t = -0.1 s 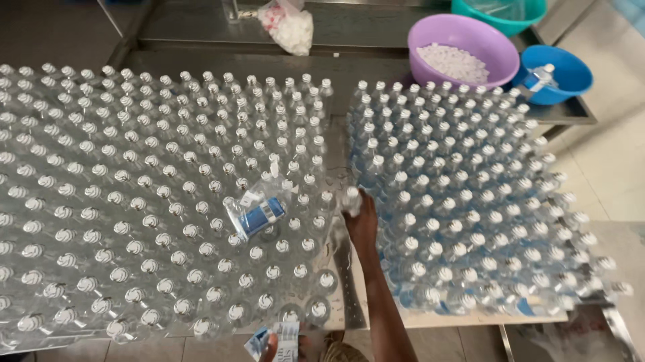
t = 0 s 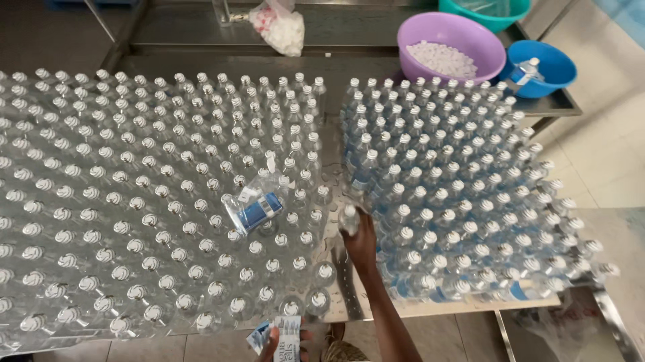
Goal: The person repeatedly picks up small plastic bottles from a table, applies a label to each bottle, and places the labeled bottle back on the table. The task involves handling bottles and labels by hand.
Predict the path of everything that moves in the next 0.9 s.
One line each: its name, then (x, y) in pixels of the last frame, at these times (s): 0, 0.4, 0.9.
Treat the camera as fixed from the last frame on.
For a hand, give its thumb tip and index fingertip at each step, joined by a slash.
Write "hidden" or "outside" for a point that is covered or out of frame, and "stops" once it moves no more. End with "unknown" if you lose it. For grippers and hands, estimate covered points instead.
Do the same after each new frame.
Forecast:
small clear plastic bottle with white cap: (349, 219) (353, 267) (353, 267)
stack of blue and white labels: (283, 338) (294, 338) (349, 353)
left hand: (273, 328)/(302, 322) (284, 317)/(315, 311) (349, 329)/(374, 338)
right hand: (338, 229)/(356, 206) (336, 283)/(368, 250) (358, 330)/(357, 312)

